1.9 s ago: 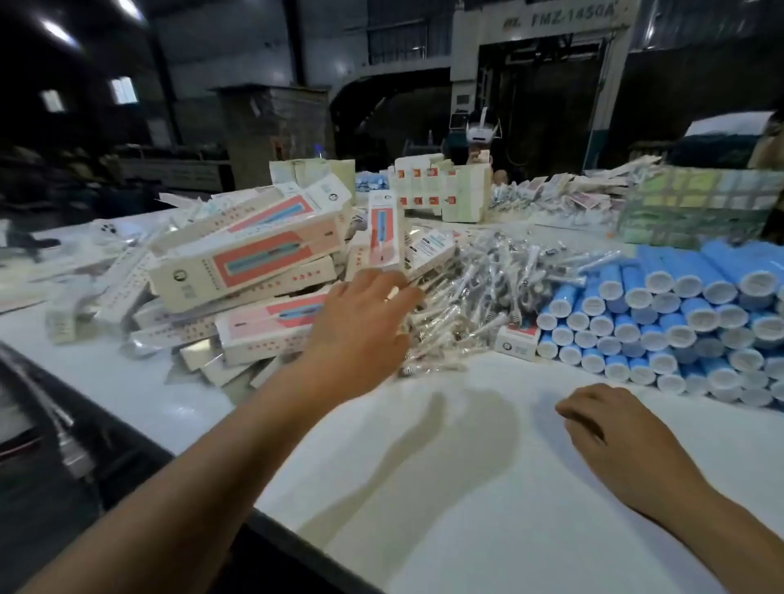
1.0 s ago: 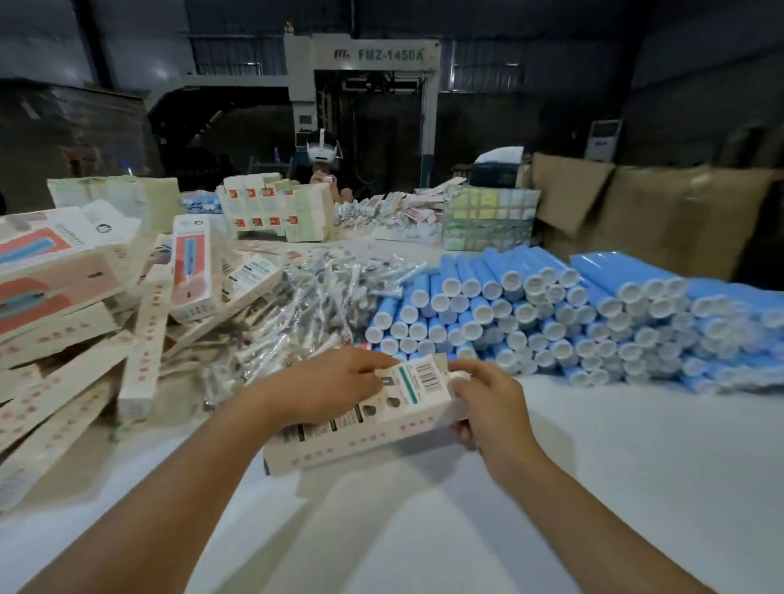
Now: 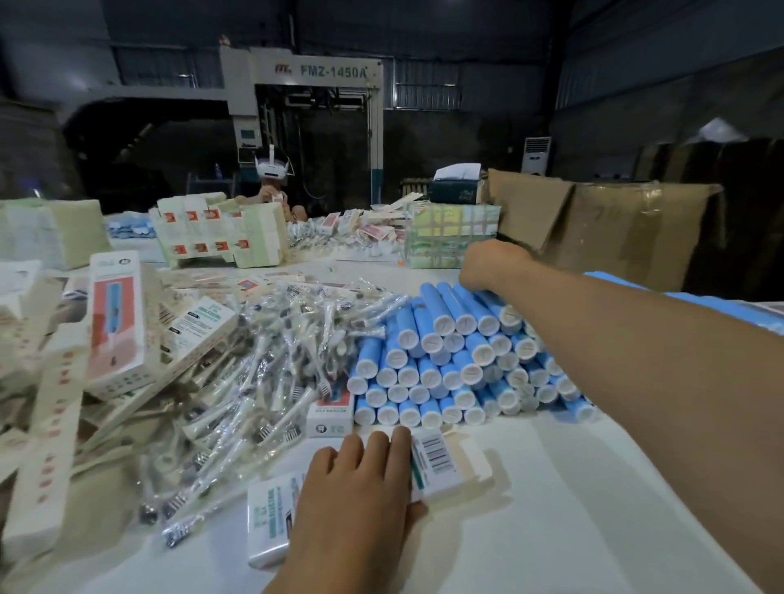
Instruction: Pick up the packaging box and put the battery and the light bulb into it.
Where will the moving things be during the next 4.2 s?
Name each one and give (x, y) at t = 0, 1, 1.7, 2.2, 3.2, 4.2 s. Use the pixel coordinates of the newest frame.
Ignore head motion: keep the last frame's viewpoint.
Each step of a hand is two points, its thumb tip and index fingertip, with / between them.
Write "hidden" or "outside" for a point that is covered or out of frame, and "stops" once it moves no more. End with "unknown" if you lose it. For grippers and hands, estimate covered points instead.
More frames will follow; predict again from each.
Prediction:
white and pink packaging box: (361, 490) (368, 489) (360, 503) (355, 498) (388, 499) (398, 492)
left hand: (433, 483)/(408, 397) (442, 475)/(401, 394) (439, 478)/(407, 399) (434, 539)/(404, 502) (446, 484)/(412, 398) (438, 476)/(396, 404)
right hand: (474, 272)/(480, 282) (551, 323)/(581, 276) (440, 342)/(424, 345) (327, 318)/(320, 322) (514, 410)/(518, 405) (482, 451)/(471, 424)

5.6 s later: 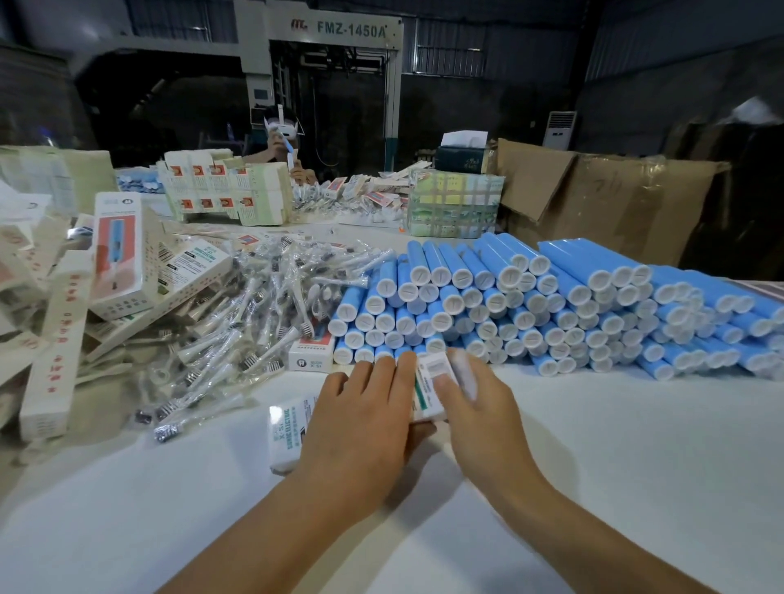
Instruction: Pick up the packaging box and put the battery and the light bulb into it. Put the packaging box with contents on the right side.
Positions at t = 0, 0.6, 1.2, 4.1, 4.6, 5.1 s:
white and pink packaging box: (368, 410) (370, 408) (365, 404) hidden hidden outside
left hand: (437, 412)/(405, 348) (417, 428)/(393, 364) (426, 415)/(397, 357) unknown
right hand: (439, 377)/(428, 355) (452, 376)/(428, 363) (447, 385)/(448, 336) unknown

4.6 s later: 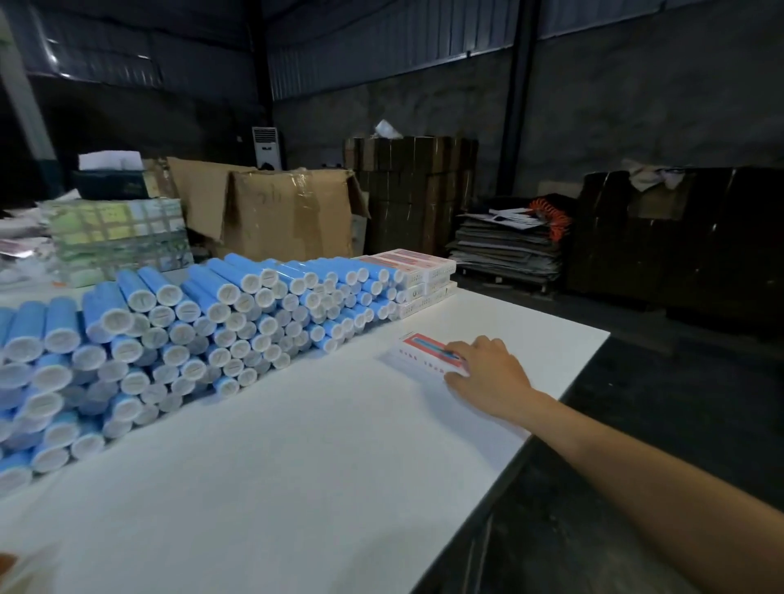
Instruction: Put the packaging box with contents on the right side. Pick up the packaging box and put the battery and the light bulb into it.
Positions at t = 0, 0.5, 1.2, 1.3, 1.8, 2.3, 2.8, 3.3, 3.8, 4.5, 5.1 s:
blue cylindrical handle (battery): hidden hidden hidden hidden hidden hidden hidden hidden (75, 299) (126, 297) (195, 416)

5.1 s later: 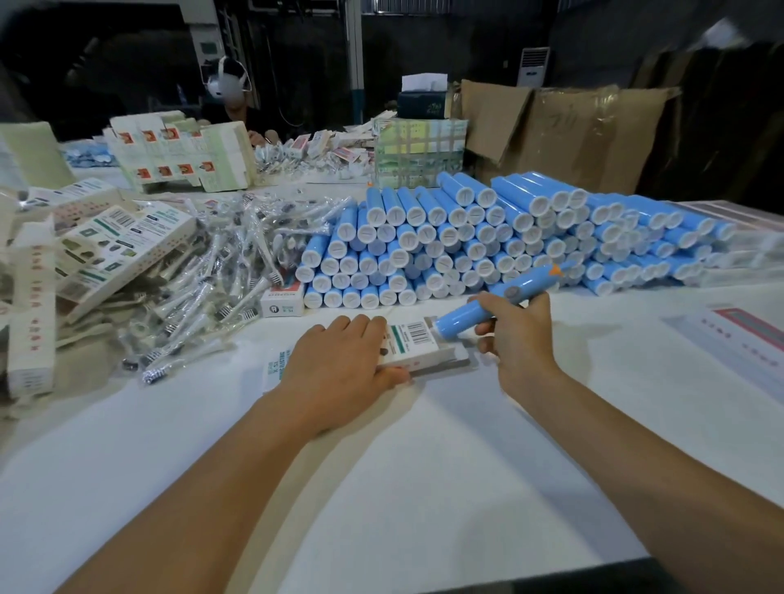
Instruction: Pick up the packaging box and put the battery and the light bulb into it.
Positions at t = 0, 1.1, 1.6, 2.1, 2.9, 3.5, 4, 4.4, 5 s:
white and pink packaging box: (364, 355) (350, 359) (348, 358) (347, 357) (362, 337) (350, 336) (357, 348) (353, 340) (363, 350)
left hand: (413, 363)/(386, 318) (400, 361)/(371, 328) unknown
right hand: (481, 296)/(501, 289) (395, 258)/(383, 275) (272, 254)/(264, 246) (326, 223)/(317, 219) (441, 281)/(418, 306) (421, 321)/(420, 300) (423, 319)/(415, 320) (435, 294)/(462, 265) (433, 313)/(421, 307)

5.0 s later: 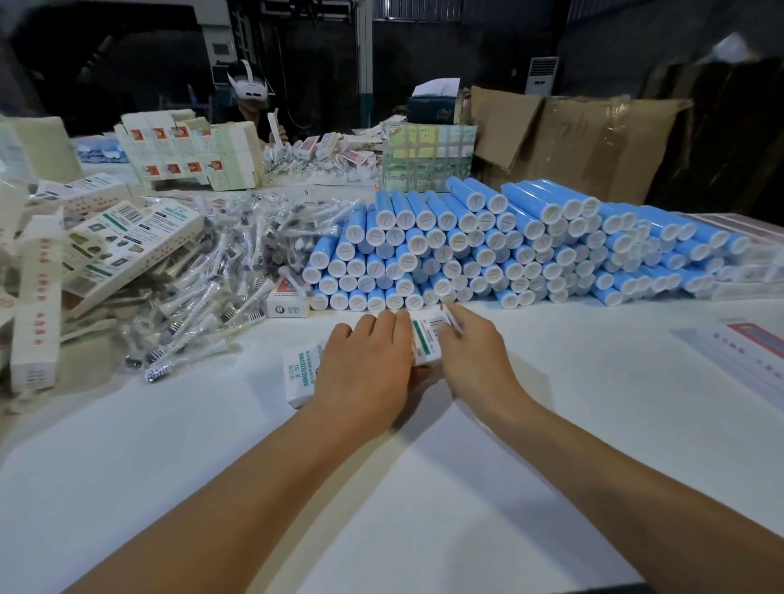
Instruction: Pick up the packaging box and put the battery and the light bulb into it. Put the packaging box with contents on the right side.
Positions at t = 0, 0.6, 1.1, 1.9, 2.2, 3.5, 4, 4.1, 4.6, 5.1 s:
white and pink packaging box: (371, 355) (372, 348) (374, 352) (363, 349) (358, 346) (356, 353) (368, 321) (360, 312) (379, 332) (725, 347)
left hand: (440, 358)/(404, 302) (426, 349)/(395, 297) (431, 358)/(397, 306) (423, 343)/(390, 285) (415, 344)/(383, 293) (421, 345)/(386, 289) (419, 302)/(388, 294) (376, 249)/(379, 270) (340, 280)/(374, 300) (362, 301)/(384, 323)
right hand: (443, 319)/(430, 313) (448, 312)/(429, 311) (449, 334)/(441, 303) (440, 325)/(446, 334) (440, 325)/(438, 326) (433, 323)/(428, 321) (462, 286)/(442, 277) (444, 294)/(433, 276) (385, 348)/(382, 293) (685, 345)/(677, 303)

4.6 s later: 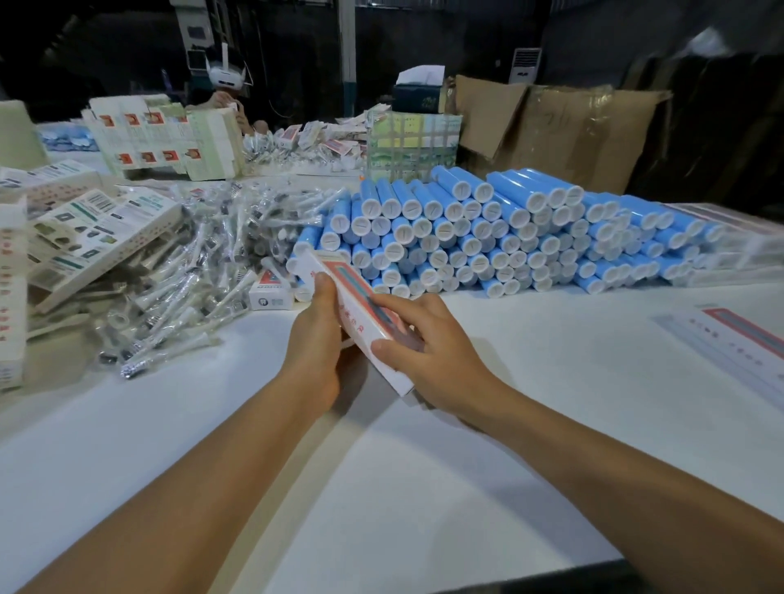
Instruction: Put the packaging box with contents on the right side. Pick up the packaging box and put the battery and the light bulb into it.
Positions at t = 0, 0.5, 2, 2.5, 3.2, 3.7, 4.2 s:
white and pink packaging box: (365, 321) (723, 330) hidden hidden hidden hidden (712, 304)
white and pink packaging box: (113, 242) (113, 242) (113, 242) (118, 223) (414, 324) (400, 328) (361, 319)
white and pink packaging box: hidden hidden outside outside (98, 428) stops
left hand: (324, 270)/(359, 290) (348, 292)/(370, 314) (248, 239)/(255, 248) (100, 255)/(77, 240) (355, 307)/(397, 268) (379, 300)/(412, 270) (388, 334)/(377, 268)
right hand: (372, 338)/(368, 283) (663, 330)/(656, 290) (405, 345)/(393, 343) (403, 352)/(391, 351) (435, 283)/(419, 303) (431, 293)/(416, 305) (485, 245)/(482, 260)

